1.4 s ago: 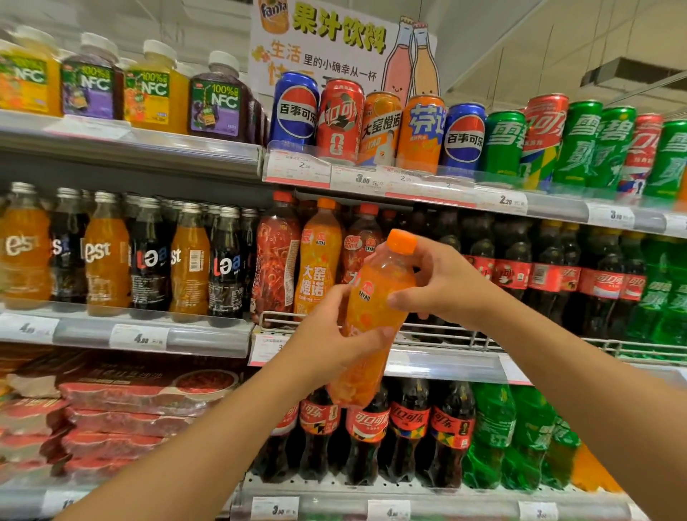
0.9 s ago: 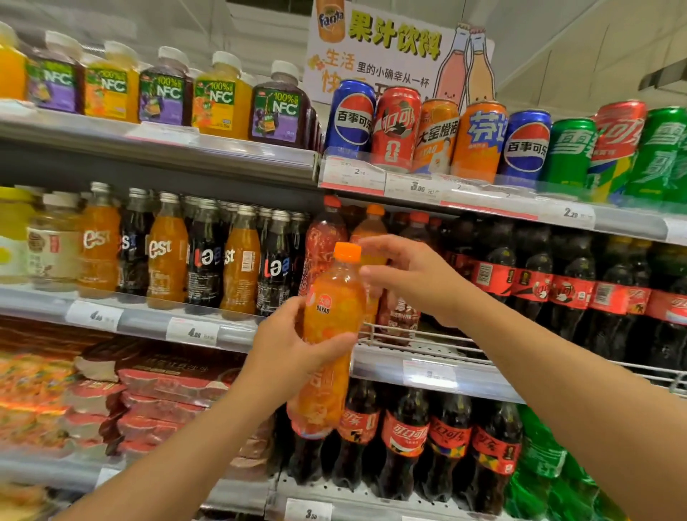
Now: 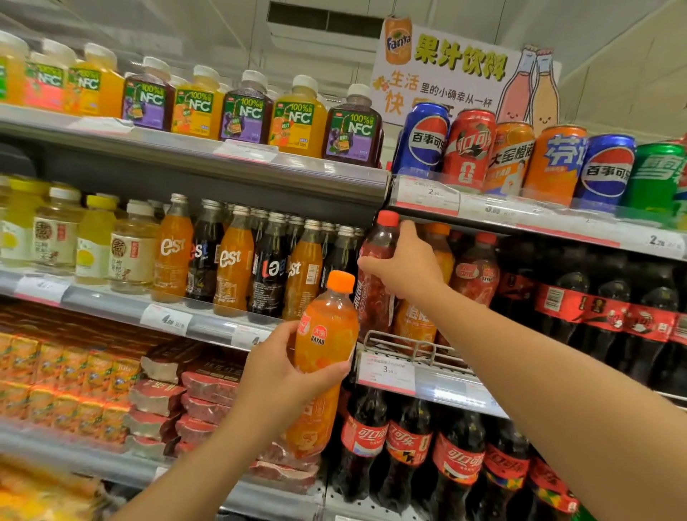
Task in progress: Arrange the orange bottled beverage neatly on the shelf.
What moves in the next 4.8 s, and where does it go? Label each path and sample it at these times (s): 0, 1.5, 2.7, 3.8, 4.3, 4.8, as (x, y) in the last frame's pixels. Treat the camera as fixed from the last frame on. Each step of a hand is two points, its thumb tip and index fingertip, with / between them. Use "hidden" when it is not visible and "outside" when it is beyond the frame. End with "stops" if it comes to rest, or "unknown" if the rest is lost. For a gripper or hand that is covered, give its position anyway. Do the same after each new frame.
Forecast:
orange soda bottle with orange cap: (321, 365) (426, 359) (431, 362) (425, 366) (412, 272) (386, 261)
dark red soda bottle with red cap: (376, 279) (523, 308) (517, 310) stops
left hand: (352, 369)/(321, 328) (458, 364)/(420, 329) (461, 365)/(425, 330) (469, 369)/(417, 338) (348, 369)/(342, 330) (326, 391)/(340, 338)
right hand: (359, 258)/(390, 233) (521, 298)/(527, 262) (507, 277)/(518, 250) (406, 333)/(421, 301) (409, 231)/(431, 210) (375, 237)/(404, 218)

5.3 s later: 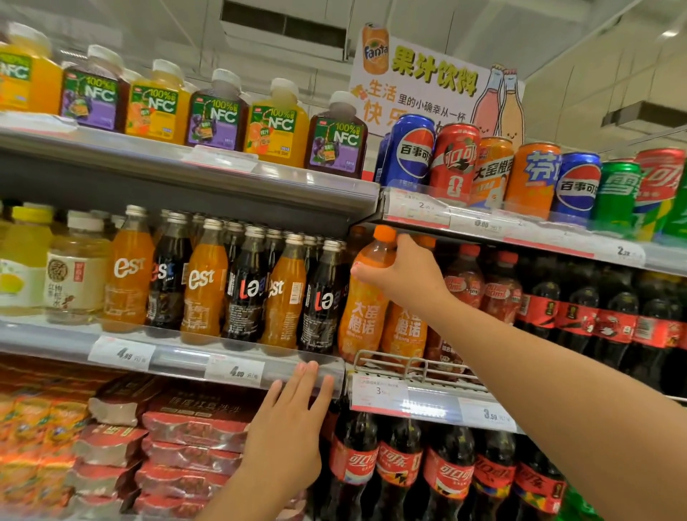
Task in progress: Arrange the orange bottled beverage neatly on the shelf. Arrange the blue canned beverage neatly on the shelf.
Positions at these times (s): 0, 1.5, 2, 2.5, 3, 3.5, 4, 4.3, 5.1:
orange soda bottle with orange cap: (368, 295) (399, 310) stops
blue Pepsi can: (576, 188) (576, 188) (576, 188) (573, 189) (608, 168) (607, 222) (536, 237) (463, 225) (454, 230)
left hand: (319, 429)/(330, 362) (481, 253)/(491, 200) (468, 254)/(472, 205) (461, 259)/(472, 204) (459, 256)/(480, 197) (664, 266)/(637, 197) (579, 260)/(545, 221) (506, 238)/(480, 204) (489, 244)/(459, 206)
right hand: (352, 266)/(381, 247) (569, 265)/(571, 235) (595, 204)/(597, 177) (569, 173)/(596, 150) (608, 155)/(654, 112) (604, 214)/(650, 182) (552, 221)/(576, 179) (534, 157)/(523, 141) (442, 144)/(478, 119)

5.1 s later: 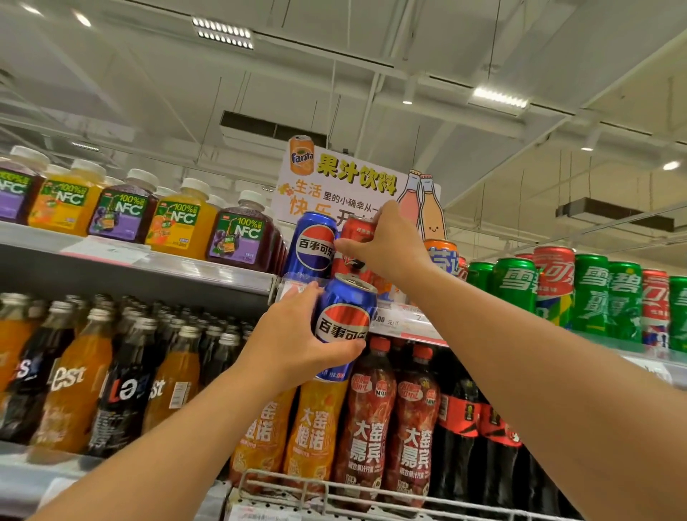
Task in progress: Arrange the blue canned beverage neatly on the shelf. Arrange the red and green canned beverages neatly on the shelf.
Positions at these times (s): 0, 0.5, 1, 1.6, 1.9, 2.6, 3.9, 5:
blue Pepsi can: (342, 327) (341, 327) (411, 344) (408, 340) (408, 339) (400, 316) (356, 260) (353, 259)
short red Coca-Cola Zero can: (355, 250) (420, 206) (501, 255) (475, 284) stops
left hand: (365, 344)/(344, 302) (367, 342)/(345, 308) (446, 361)/(417, 318) (442, 355)/(411, 331) (443, 355)/(411, 332) (429, 330)/(387, 286) (329, 366)/(333, 285) (537, 397)/(550, 330)
right hand: (336, 240)/(372, 219) (410, 187)/(432, 162) (488, 238)/(504, 206) (456, 266)/(477, 262) (455, 269)/(476, 261) (393, 287)/(402, 265) (339, 236)/(358, 217) (587, 397)/(575, 358)

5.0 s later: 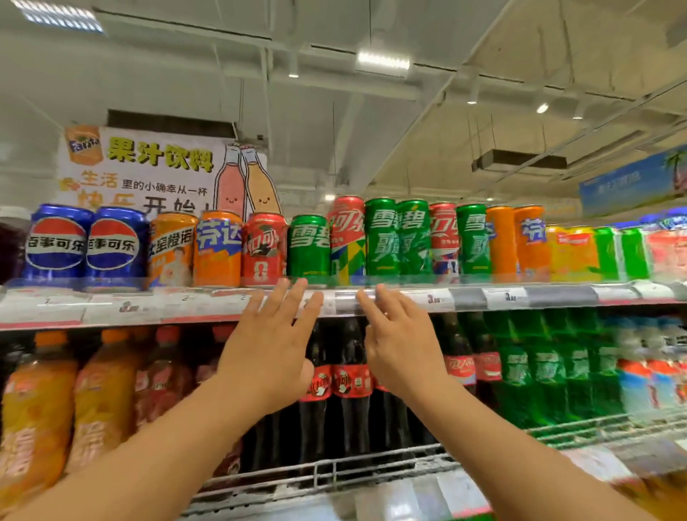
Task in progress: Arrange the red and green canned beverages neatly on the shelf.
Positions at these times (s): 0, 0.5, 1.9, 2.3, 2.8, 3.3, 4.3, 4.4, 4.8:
tall red Coca-Cola can: (444, 241) (444, 241) (444, 241) (448, 244) (464, 234) (444, 283) (367, 303) stops
left hand: (310, 349)/(318, 281) (326, 353)/(326, 284) (398, 353)/(404, 306) (403, 348)/(406, 301) (413, 341)/(413, 296) (474, 307)/(441, 278) (393, 309)/(369, 297) (392, 309)/(370, 297) (395, 307)/(372, 291)
right hand: (374, 336)/(367, 301) (381, 345)/(365, 292) (461, 220)/(460, 192) (443, 216)/(448, 199) (453, 217)/(467, 191) (439, 260)/(446, 236) (373, 221)/(384, 206) (369, 214)/(387, 196) (367, 209)/(391, 207)

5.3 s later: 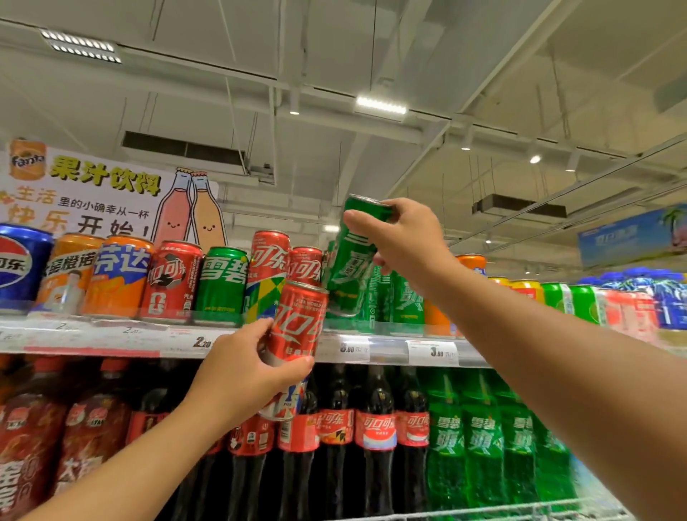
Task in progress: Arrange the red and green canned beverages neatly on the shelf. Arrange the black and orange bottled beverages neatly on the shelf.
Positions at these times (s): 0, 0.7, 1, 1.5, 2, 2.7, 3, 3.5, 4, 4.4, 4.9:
tall red Coca-Cola can: (291, 349) (304, 344) (303, 343) (305, 346) (306, 345) (317, 310) (315, 253) (307, 279) (308, 281) (302, 296) (302, 296)
tall green Sprite can: (355, 256) (378, 287) (374, 287) (371, 290) stops
left hand: (312, 362)/(299, 340) (323, 347)/(301, 342) (323, 346)/(299, 342) (324, 348)/(300, 344) (325, 349)/(300, 345) (276, 342)/(269, 312) (220, 421)/(234, 347) (213, 427)/(236, 348) (219, 420)/(240, 342) (225, 402)/(245, 327) (160, 470)/(193, 381)
right hand: (346, 213)/(364, 219) (365, 250)/(384, 239) (362, 249)/(374, 247) (357, 264)/(370, 252) (371, 266)/(364, 234) (297, 280)/(315, 259) (292, 229)/(313, 202) (286, 256)/(307, 240) (284, 259)/(306, 240) (293, 364)/(281, 339) outside/(269, 469)

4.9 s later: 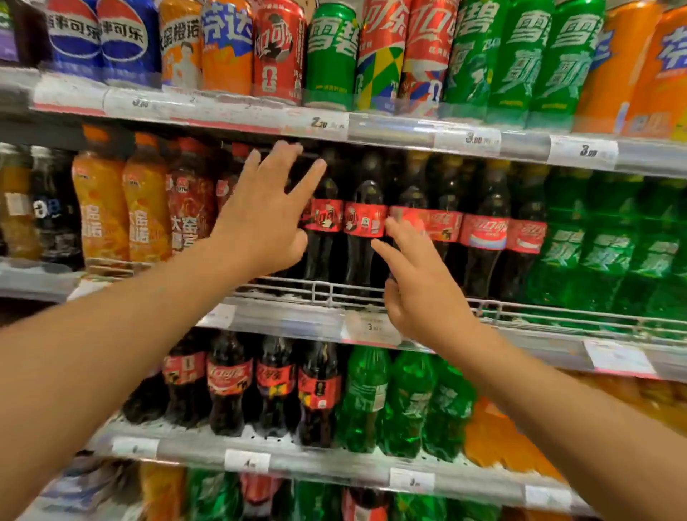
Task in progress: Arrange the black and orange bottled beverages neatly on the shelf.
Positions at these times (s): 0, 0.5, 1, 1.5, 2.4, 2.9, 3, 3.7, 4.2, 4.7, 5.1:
left hand: (296, 231)/(314, 160) (228, 370)/(249, 309) (188, 357)/(208, 301) (134, 362)/(159, 300) outside outside outside outside outside outside outside
right hand: (397, 287)/(384, 245) (374, 371)/(364, 328) (370, 369)/(364, 331) (222, 354)/(225, 296) (192, 363)/(215, 311) outside/(11, 263) (6, 305)/(14, 252) (32, 350)/(60, 290) (23, 326)/(42, 268) (19, 323)/(37, 267) outside

